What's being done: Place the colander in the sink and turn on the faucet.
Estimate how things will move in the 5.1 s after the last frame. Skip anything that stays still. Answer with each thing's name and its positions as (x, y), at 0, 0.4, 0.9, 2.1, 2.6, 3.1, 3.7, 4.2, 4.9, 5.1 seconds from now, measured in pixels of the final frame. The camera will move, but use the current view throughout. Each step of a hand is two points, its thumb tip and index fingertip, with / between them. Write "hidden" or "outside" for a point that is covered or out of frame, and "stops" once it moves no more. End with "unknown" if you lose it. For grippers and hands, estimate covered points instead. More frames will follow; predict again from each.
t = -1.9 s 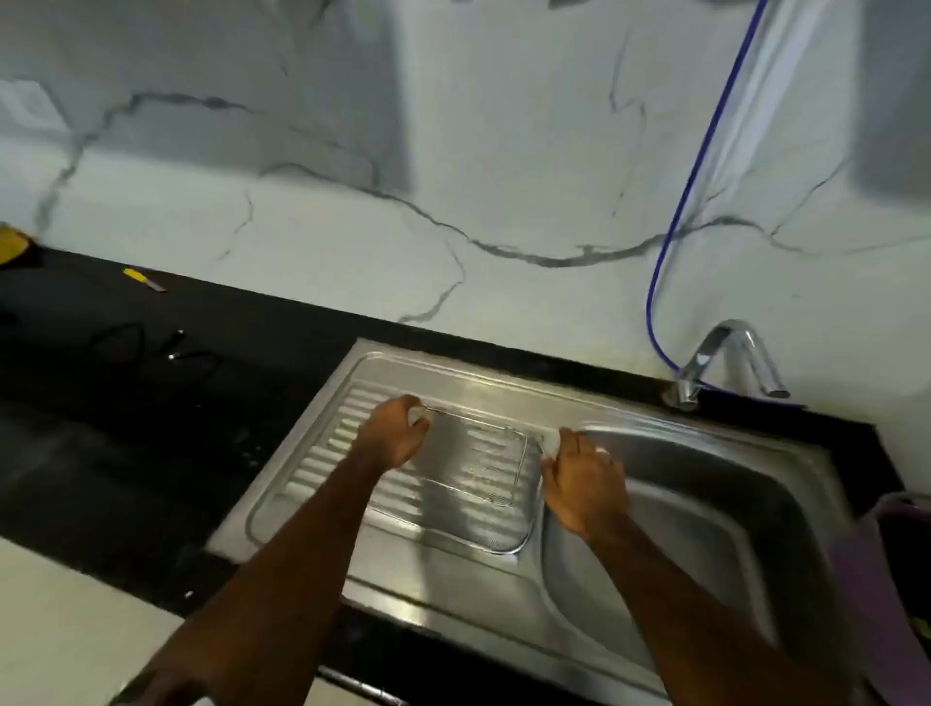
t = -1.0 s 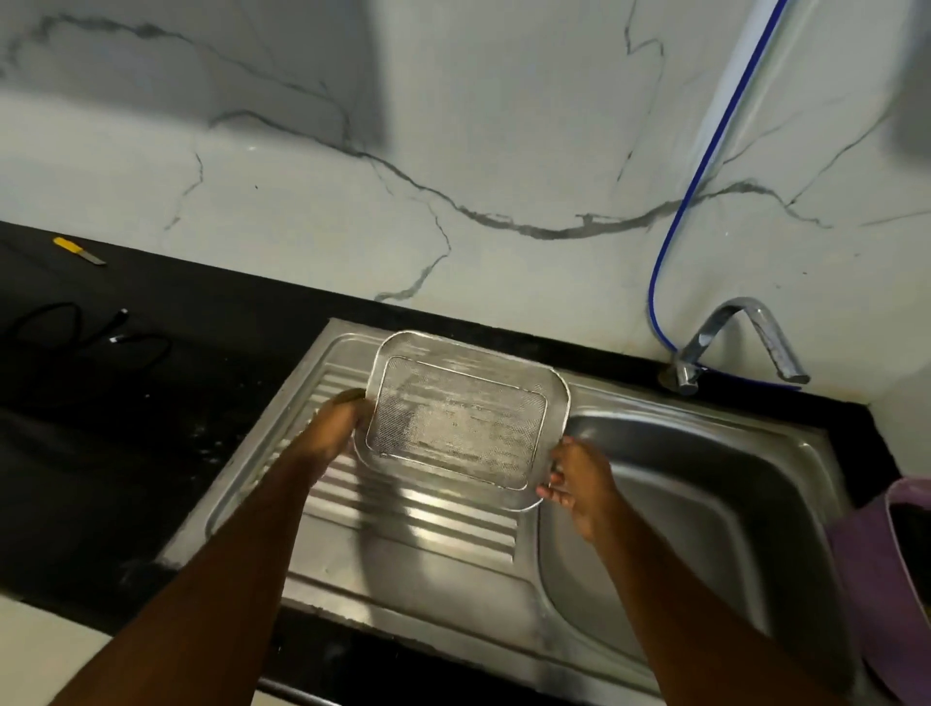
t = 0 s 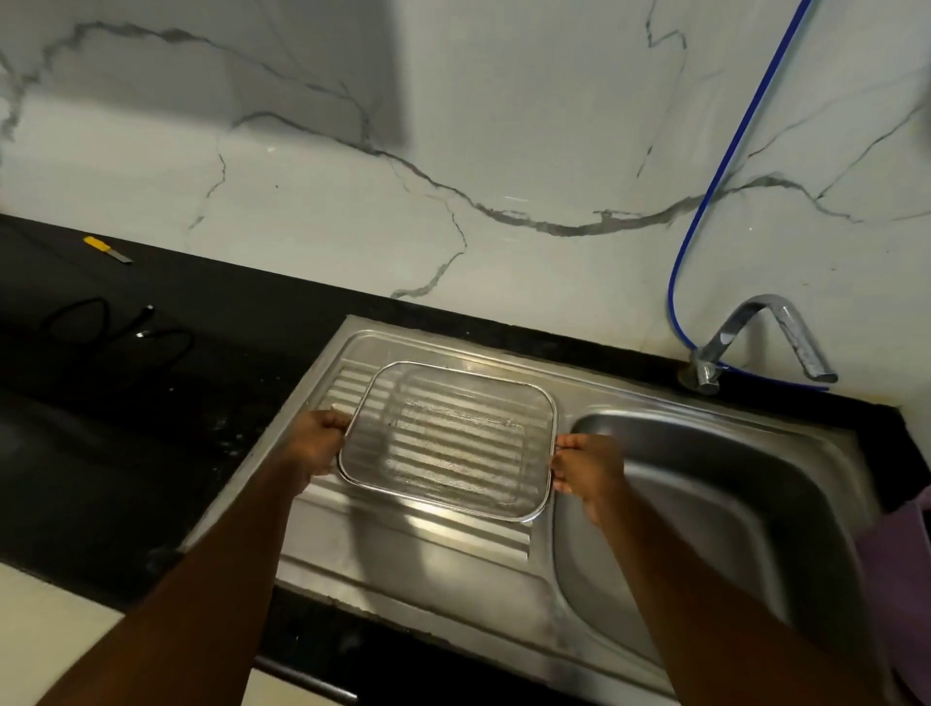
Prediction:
purple plastic colander basket of vegetables: (905, 597) (905, 597) (905, 597) (927, 610) (845, 552) (671, 509) (657, 502) (660, 510) stops
left hand: (343, 447)/(364, 437) (353, 422)/(343, 406) (645, 415)/(649, 414) outside (856, 454)/(855, 476) (629, 476)/(631, 487) (600, 473)/(594, 477) (645, 429)/(639, 428) (727, 383)/(718, 372) (733, 384)/(722, 366)
right hand: (556, 465)/(548, 453) (549, 461)/(551, 448) (756, 488)/(759, 483) outside outside (832, 503)/(781, 529) (763, 496)/(747, 513) (743, 470)/(737, 481) (721, 492)/(712, 487) (714, 489)/(706, 489)

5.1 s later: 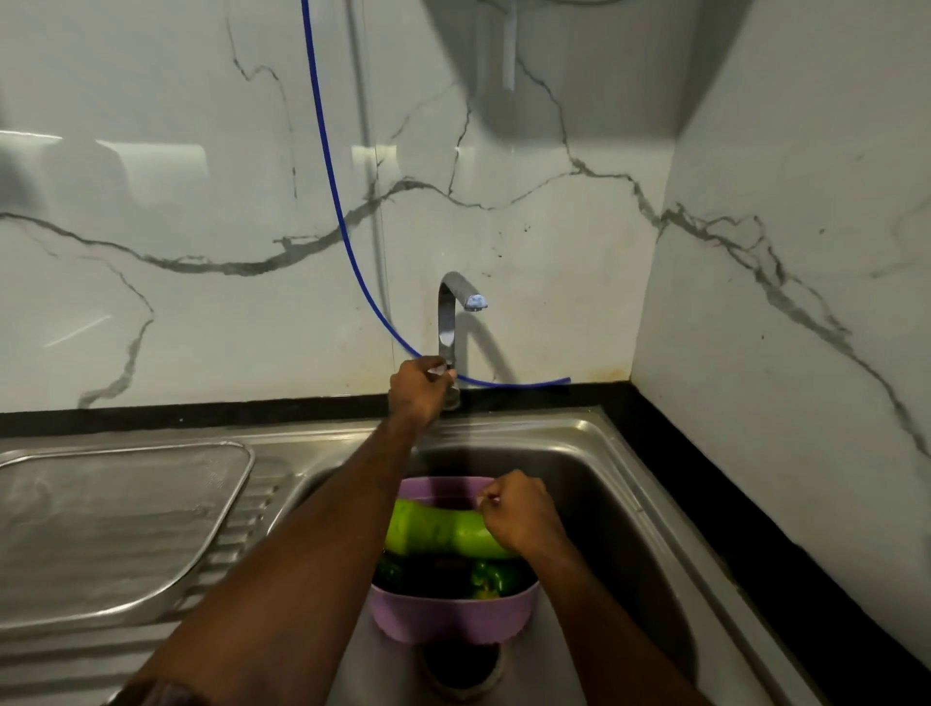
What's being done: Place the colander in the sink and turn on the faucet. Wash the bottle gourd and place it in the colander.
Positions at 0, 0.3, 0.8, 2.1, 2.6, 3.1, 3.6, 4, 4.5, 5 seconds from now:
long green bottle gourd: (452, 531) (452, 531) (452, 531) (487, 478) (460, 485) (428, 468) (415, 475) (426, 472) (446, 466) (441, 465)
left hand: (457, 372)/(448, 362) (455, 366)/(449, 365) (451, 365)/(446, 364) (440, 456)/(442, 469) (473, 451)/(451, 426) (460, 489)/(434, 440) (450, 485)/(422, 436) (453, 471)/(433, 449) (459, 501)/(441, 489) (430, 505)/(419, 455)
right hand: (484, 498)/(482, 506) (488, 489)/(492, 497) (482, 487)/(483, 495) (480, 488)/(497, 472) (465, 437)/(471, 457) (447, 415)/(480, 392) (481, 398)/(463, 401) (468, 398)/(460, 400) (455, 415)/(502, 393) (464, 394)/(497, 407)

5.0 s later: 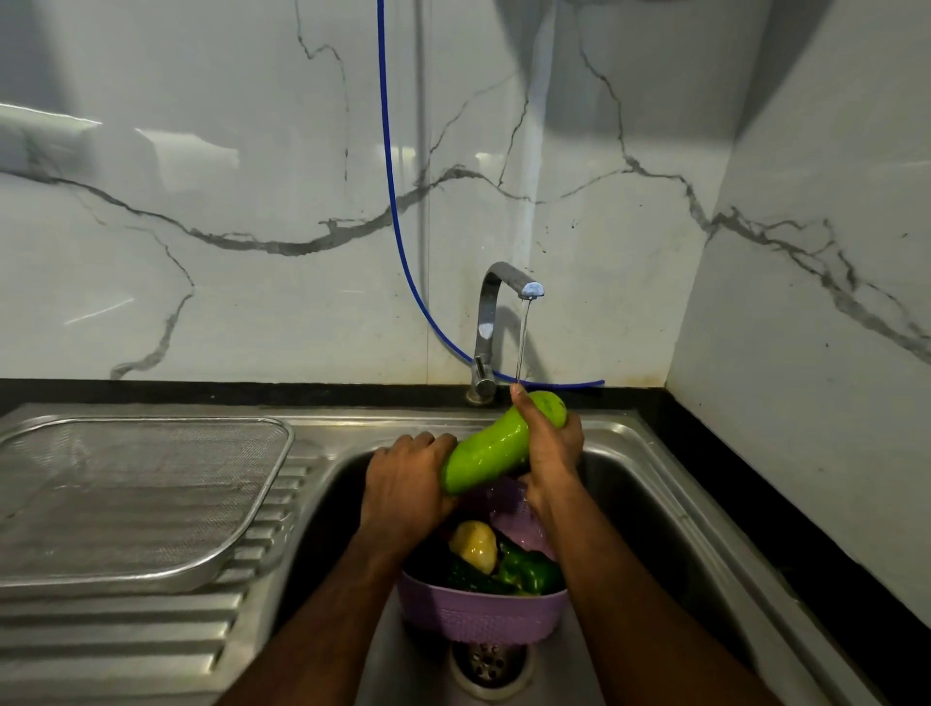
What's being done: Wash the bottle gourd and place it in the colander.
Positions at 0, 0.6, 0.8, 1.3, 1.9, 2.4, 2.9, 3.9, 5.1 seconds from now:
long green bottle gourd: (477, 459) (486, 455) (487, 452) (464, 451) (462, 444) (466, 442) (469, 445) (468, 463) (480, 447)
left hand: (468, 498)/(456, 447) (458, 444)/(462, 482) (456, 441)/(459, 474) (453, 515)/(433, 450) (447, 504)/(426, 434) (462, 498)/(438, 437) (468, 471)/(450, 437) (453, 482)/(456, 493) (462, 504)/(448, 438)
right hand: (508, 387)/(536, 403) (497, 402)/(542, 384) (457, 435)/(550, 391) (520, 389)/(515, 397) (524, 385)/(512, 393) (528, 378)/(511, 376) (471, 422)/(469, 411) (495, 403)/(511, 370) (513, 381)/(529, 379)

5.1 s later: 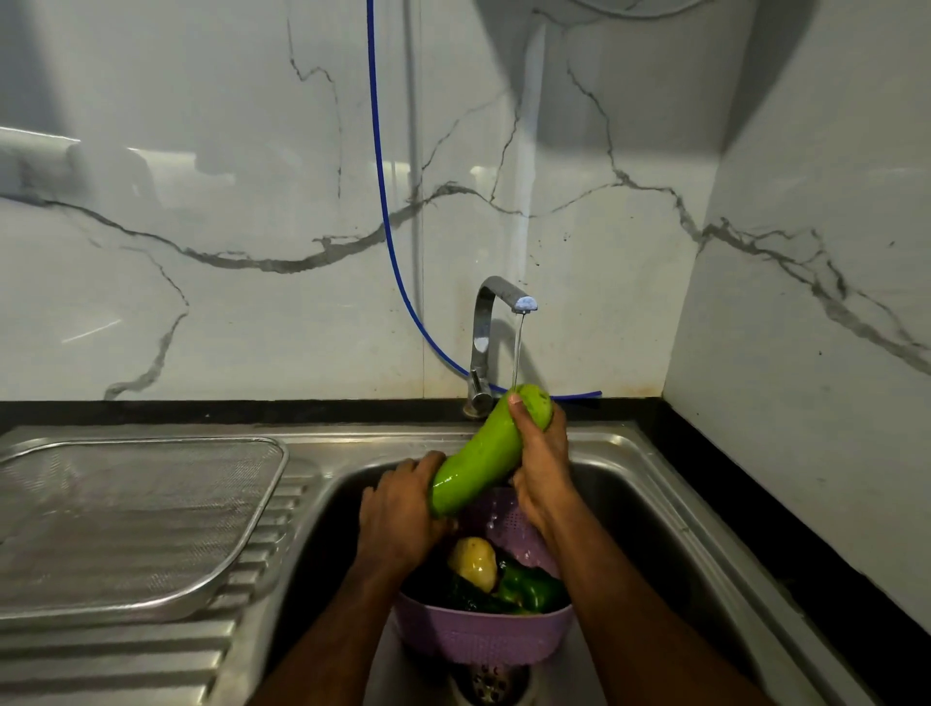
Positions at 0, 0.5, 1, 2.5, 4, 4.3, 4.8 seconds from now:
long green bottle gourd: (477, 463) (449, 473) (472, 474) (491, 443) (456, 456) (445, 466) (448, 470)
left hand: (459, 521)/(445, 454) (419, 523)/(416, 473) (436, 548)/(446, 499) (468, 508)/(430, 432) (454, 503)/(413, 464) (449, 506)/(431, 475) (452, 510)/(436, 473)
right hand: (509, 395)/(525, 392) (466, 434)/(460, 428) (510, 392)/(499, 401) (482, 494)/(497, 442) (499, 400)/(514, 403) (523, 400)/(498, 391) (512, 397)/(496, 394)

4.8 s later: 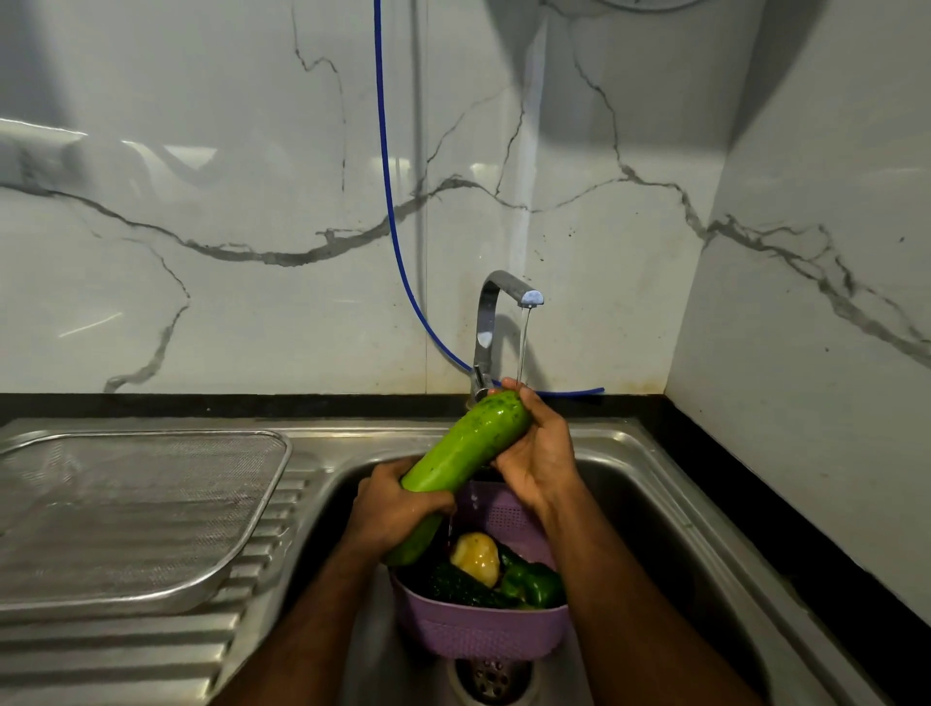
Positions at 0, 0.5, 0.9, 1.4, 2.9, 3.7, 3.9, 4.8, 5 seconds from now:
long green bottle gourd: (452, 464) (469, 479) (481, 465) (483, 474) (454, 475) (485, 475) (493, 457) (510, 437) (508, 437)
left hand: (457, 504)/(440, 467) (469, 515)/(471, 519) (493, 488)/(493, 503) (502, 499)/(474, 479) (472, 490)/(444, 483) (482, 480)/(509, 517) (500, 472)/(502, 481) (486, 441)/(493, 472) (489, 450)/(489, 470)
right hand: (517, 392)/(500, 389) (484, 408)/(505, 381) (450, 440)/(480, 420) (504, 404)/(535, 399) (521, 389)/(502, 381) (531, 380)/(483, 391) (466, 416)/(468, 420) (499, 429)/(524, 404) (489, 423)/(513, 421)

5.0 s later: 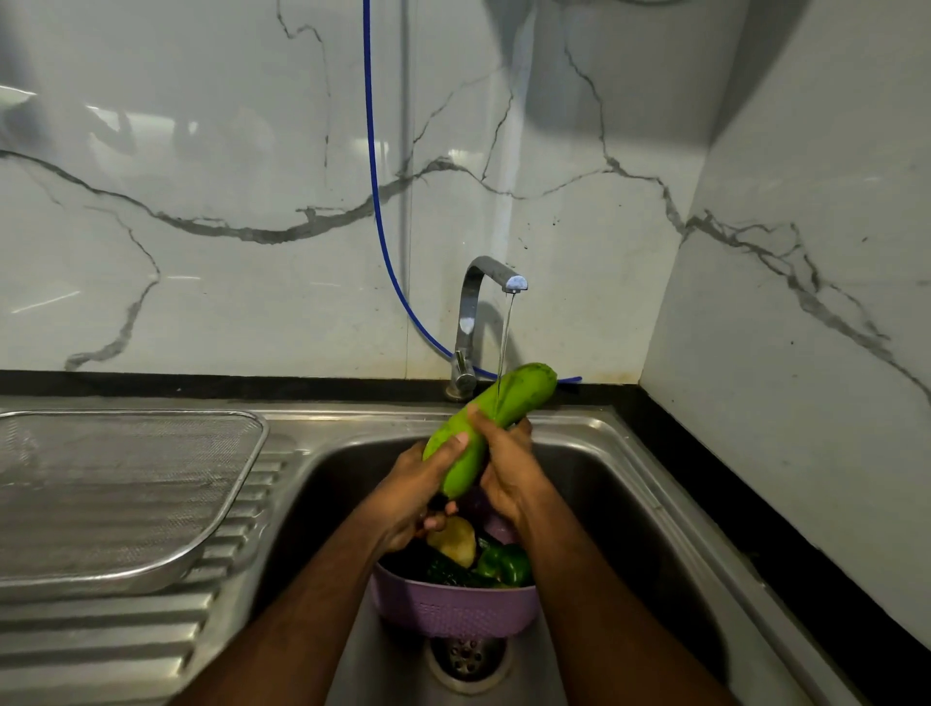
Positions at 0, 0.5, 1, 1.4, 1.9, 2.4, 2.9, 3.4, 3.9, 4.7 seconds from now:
long green bottle gourd: (487, 422) (480, 417) (480, 418) (517, 433) (472, 435) (446, 438) (441, 429) (444, 434) (453, 441) (469, 452)
left hand: (469, 434)/(468, 454) (440, 423)/(476, 477) (441, 427)/(453, 445) (485, 488)/(459, 427) (462, 508)/(447, 446) (429, 500)/(412, 452) (424, 495)/(409, 445) (426, 497)/(411, 449) (478, 480)/(442, 447) (481, 438)/(476, 457)
right hand: (469, 408)/(493, 407) (461, 428)/(474, 406) (472, 403)/(478, 401) (510, 386)/(512, 417) (468, 383)/(491, 384) (495, 375)/(479, 378) (496, 366)/(473, 369) (507, 369)/(476, 378) (441, 410)/(435, 405) (504, 376)/(499, 378)

